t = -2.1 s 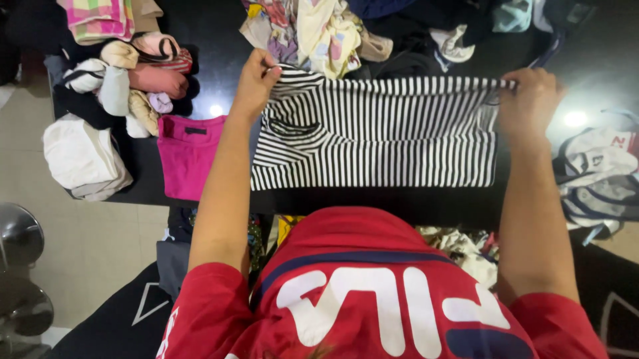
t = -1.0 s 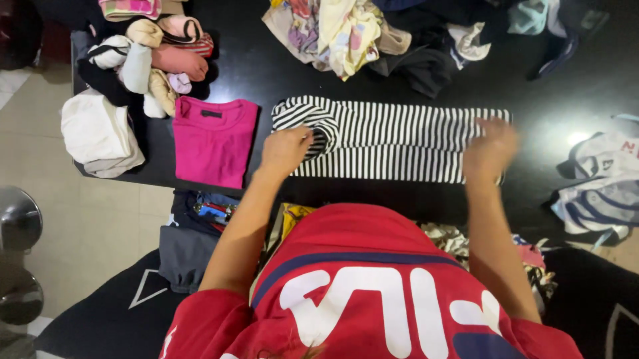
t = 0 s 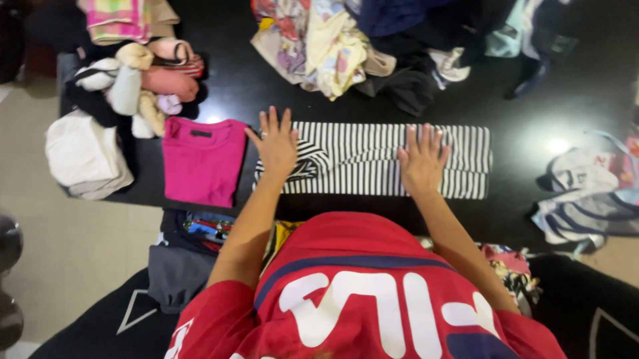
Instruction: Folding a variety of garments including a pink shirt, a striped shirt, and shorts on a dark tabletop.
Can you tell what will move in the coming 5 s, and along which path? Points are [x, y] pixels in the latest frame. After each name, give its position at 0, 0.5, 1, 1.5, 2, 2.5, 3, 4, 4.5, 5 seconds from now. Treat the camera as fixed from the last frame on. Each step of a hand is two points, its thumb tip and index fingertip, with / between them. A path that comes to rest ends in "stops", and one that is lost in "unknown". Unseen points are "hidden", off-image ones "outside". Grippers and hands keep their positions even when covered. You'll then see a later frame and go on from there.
black-and-white striped shirt: [371, 160] [382, 164] [385, 163] [387, 158] [379, 156] [378, 155] [389, 153] [383, 146] stops
left hand: [297, 132]/[289, 113] [286, 126]/[279, 123] [280, 119]/[272, 128] [269, 113]/[266, 113] [263, 95]/[263, 103] [275, 105]/[264, 96] [298, 148]/[289, 144] [338, 160]/[339, 142] [365, 160]/[375, 137] [366, 159]/[376, 137]
right hand: [397, 154]/[408, 130] [407, 136]/[413, 132] [412, 136]/[418, 133] [412, 142]/[420, 128] [392, 155]/[401, 132] [393, 156]/[402, 133] [375, 156]/[376, 150] [423, 153]/[439, 130] [461, 136]/[473, 117] [490, 131]/[503, 136]

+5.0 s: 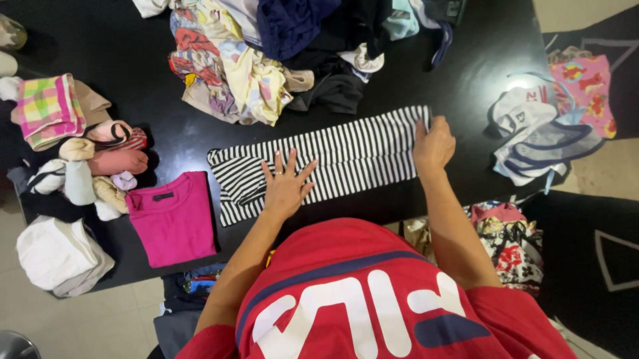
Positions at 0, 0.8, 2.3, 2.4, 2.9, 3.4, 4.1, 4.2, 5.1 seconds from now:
black-and-white striped shirt: [324, 163] [305, 172] [273, 182] [270, 179] [273, 178] [233, 180] [175, 190] [170, 193] [185, 195]
left hand: [312, 183]/[315, 161] [310, 188]/[313, 164] [249, 187]/[222, 167] [258, 191]/[240, 169] [257, 194]/[238, 173] [212, 174]/[234, 155] [171, 235]/[162, 234] [170, 237]/[154, 241] [210, 254]/[201, 241]
right hand: [417, 124]/[431, 124] [357, 147]/[370, 134] [294, 185]/[288, 161] [288, 196]/[276, 172] [306, 182]/[322, 151] [224, 183]/[225, 169] [190, 243]/[173, 240] [188, 243]/[169, 240] [193, 196]/[186, 181]

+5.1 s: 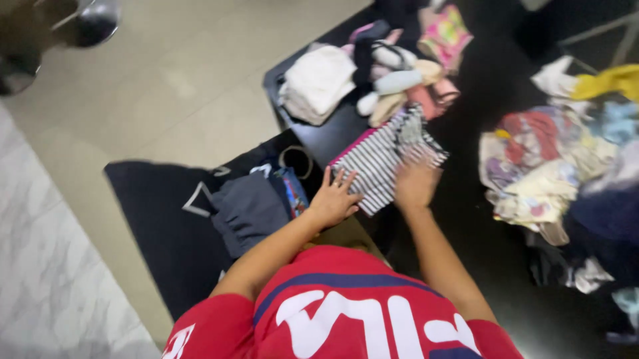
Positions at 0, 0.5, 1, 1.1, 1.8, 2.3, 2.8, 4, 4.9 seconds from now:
navy blue shorts: [609, 219] [609, 219] [626, 205] [631, 204] [472, 244] [451, 264] [463, 260] [489, 246] [481, 237]
left hand: [356, 213]/[363, 199] [394, 204]/[391, 195] [499, 250]/[503, 239] [510, 251]/[517, 239] [455, 238]/[469, 233] [452, 260]/[452, 246] [455, 264]/[451, 254] [482, 227]/[485, 228] [449, 216]/[461, 212]
right hand: [396, 171]/[406, 158] [518, 198]/[543, 184] [574, 204]/[592, 211] [571, 207]/[583, 211] [490, 277]/[503, 265] [479, 272]/[477, 262] [490, 266]/[485, 256] [535, 265]/[536, 266] [528, 269]/[528, 268]

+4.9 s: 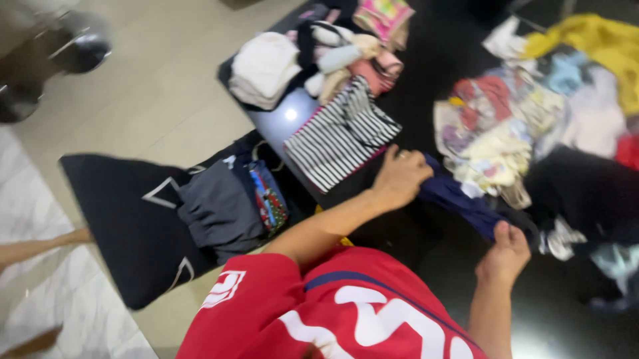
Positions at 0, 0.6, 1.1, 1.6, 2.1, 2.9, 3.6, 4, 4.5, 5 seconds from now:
navy blue shorts: [461, 202] [432, 202] [435, 216] [473, 208] [484, 223] [427, 176] [467, 201] [482, 207] [510, 219] [528, 218]
left hand: [416, 181]/[427, 175] [412, 162]/[418, 164] [437, 195]/[441, 189] [441, 218]/[438, 210] [453, 222]/[437, 209] [391, 163]/[407, 157] [451, 196]/[457, 201] [443, 171]/[448, 181] [478, 226]/[485, 212] [498, 200]/[496, 191]
right hand: [503, 223]/[503, 223] [484, 231]/[486, 228] [461, 217]/[454, 213] [488, 232]/[495, 221] [511, 239]/[525, 223] [413, 216]/[416, 209] [454, 231]/[459, 211] [506, 243]/[512, 239] [524, 241]/[531, 239] [551, 252]/[561, 248]

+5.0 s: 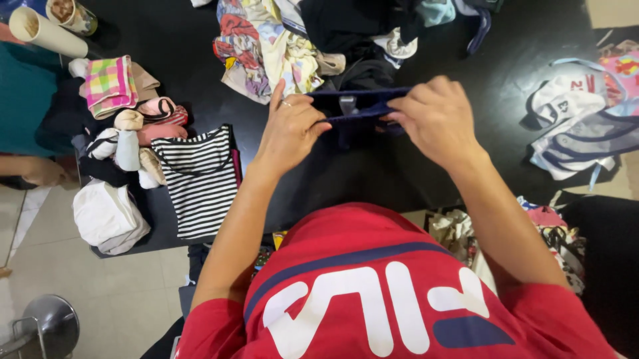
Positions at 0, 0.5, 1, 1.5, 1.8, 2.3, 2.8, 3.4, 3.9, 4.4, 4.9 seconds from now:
navy blue shorts: [357, 115] [358, 132] [358, 137] [366, 139] [366, 151] [377, 136] [373, 139] [408, 148] [466, 108] [462, 123] [473, 129]
dark gray garment: [364, 76] [364, 76] [364, 76] [364, 76] [364, 76] [364, 76] [364, 76] [364, 76] [364, 76] [364, 76] [418, 73]
left hand: [330, 127]/[322, 123] [323, 123]/[313, 119] [367, 183]/[386, 169] [332, 183]/[335, 173] [342, 183]/[341, 179] [361, 128]/[367, 102] [368, 164]/[377, 139] [363, 160]/[368, 133] [363, 156]/[368, 131] [376, 150]/[381, 122] [387, 108]/[396, 75]
right hand: [396, 116]/[395, 107] [393, 118]/[398, 104] [420, 134]/[417, 124] [384, 194]/[384, 169] [401, 197]/[395, 186] [405, 138]/[441, 118] [401, 154]/[416, 145] [447, 141]/[446, 140] [506, 93]/[501, 101] [471, 149]/[502, 155] [449, 154]/[467, 132]

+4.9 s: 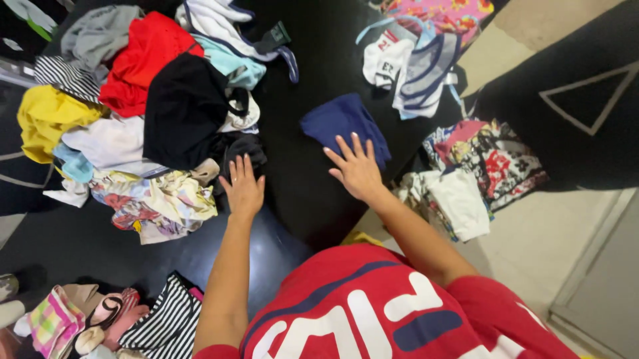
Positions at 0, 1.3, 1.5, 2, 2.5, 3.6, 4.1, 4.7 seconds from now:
black garment: [185, 110] [185, 110] [162, 116] [211, 150] [234, 205] [228, 218] [237, 227] [232, 235]
dark gray garment: [245, 155] [202, 218] [202, 218] [202, 218] [202, 218] hidden hidden hidden
left hand: [264, 178]/[246, 154] [198, 182]/[180, 166] [187, 159]/[153, 136] [225, 187]/[219, 186] [235, 219]/[215, 207] [195, 224]/[193, 222] [213, 229]/[211, 225] [174, 236]/[185, 230]
right hand: [330, 173]/[326, 148] [257, 202]/[243, 191] [261, 207]/[245, 191] [259, 203]/[245, 186] [232, 201]/[226, 191] [210, 201]/[202, 194] [212, 209]/[215, 216] [234, 204]/[227, 206]

